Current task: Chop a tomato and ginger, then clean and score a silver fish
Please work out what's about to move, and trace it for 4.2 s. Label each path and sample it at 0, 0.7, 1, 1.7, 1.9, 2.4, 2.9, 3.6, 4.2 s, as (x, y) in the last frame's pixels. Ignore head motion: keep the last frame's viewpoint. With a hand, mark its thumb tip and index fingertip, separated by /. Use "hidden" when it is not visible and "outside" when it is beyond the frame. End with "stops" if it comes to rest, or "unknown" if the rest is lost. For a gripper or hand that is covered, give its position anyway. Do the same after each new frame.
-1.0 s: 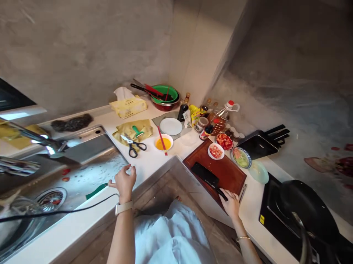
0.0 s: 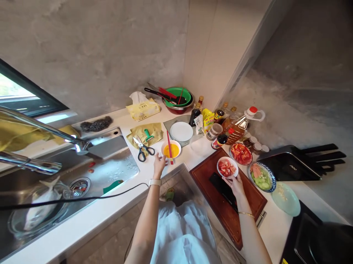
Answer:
small white bowl of chopped tomato: (227, 168) (181, 153) (179, 149) (182, 152) (182, 152) hidden hidden hidden hidden
black-handled scissors: (143, 150) (143, 150) (143, 155) (147, 189) hidden hidden hidden hidden hidden
left hand: (165, 155)/(159, 153) (156, 152)/(157, 151) unknown
right hand: (228, 175)/(232, 170) (184, 160)/(188, 154) (181, 157)/(185, 152) outside outside unknown

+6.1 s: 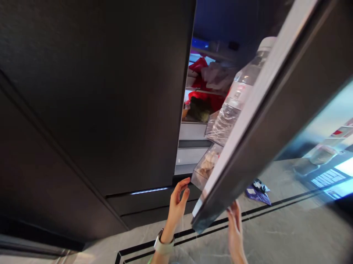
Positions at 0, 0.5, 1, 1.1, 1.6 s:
refrigerator door with bottle shelves: (259, 117) (301, 142) (294, 143) stops
left hand: (188, 187)/(189, 182) (222, 188)/(222, 186) (202, 141)/(201, 139) (198, 132)/(198, 130) (199, 117)/(200, 115)
right hand: (226, 210)/(229, 199) (341, 218)/(322, 207) unknown

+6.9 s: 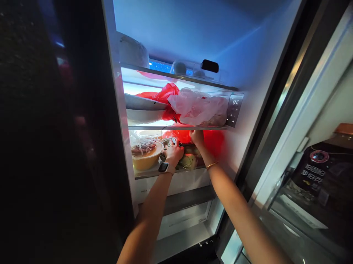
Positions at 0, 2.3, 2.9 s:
clear bag of green vegetables: (186, 156) (186, 155) (186, 147)
left hand: (181, 147)/(178, 142) (188, 151)/(187, 145) (167, 169)/(167, 160)
right hand: (191, 128)/(190, 126) (187, 138)/(188, 135) (188, 136)/(189, 138)

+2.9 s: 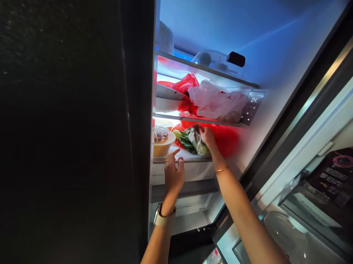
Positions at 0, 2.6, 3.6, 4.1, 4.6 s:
clear bag of green vegetables: (197, 140) (200, 141) (197, 142) (194, 141) (189, 141)
white paper towel: hidden hidden (196, 134) (184, 181) outside
right hand: (199, 130)/(199, 132) (215, 128)/(213, 128) (210, 126)/(208, 128) unknown

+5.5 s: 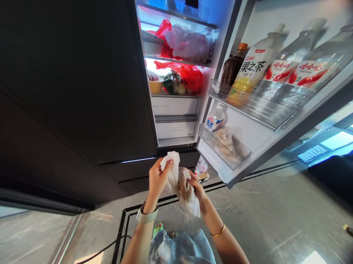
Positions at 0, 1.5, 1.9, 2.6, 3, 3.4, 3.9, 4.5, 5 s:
white paper towel: (179, 182) (239, 137) (242, 135) (242, 135) (242, 135) (242, 135) (241, 135) (217, 130) (159, 154)
left hand: (171, 161)/(170, 166) (211, 125)/(215, 124) (207, 122)/(211, 121) (204, 135)/(211, 133) (204, 135)/(212, 132) (205, 133)/(212, 131) (220, 133)/(222, 131) (214, 141)/(216, 134) (144, 156)/(147, 153)
right hand: (188, 181)/(184, 170) (244, 147)/(247, 135) (216, 132)/(214, 135) (217, 135)/(217, 138) unknown

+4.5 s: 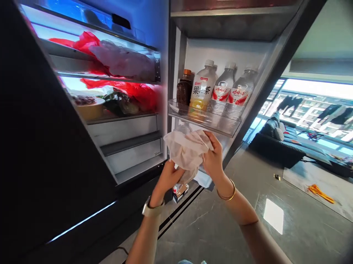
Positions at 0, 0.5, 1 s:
white paper towel: (186, 150) (122, 208) hidden
left hand: (188, 165)/(188, 155) (96, 231)/(101, 220) unknown
right hand: (199, 146)/(195, 135) (123, 191)/(108, 191) unknown

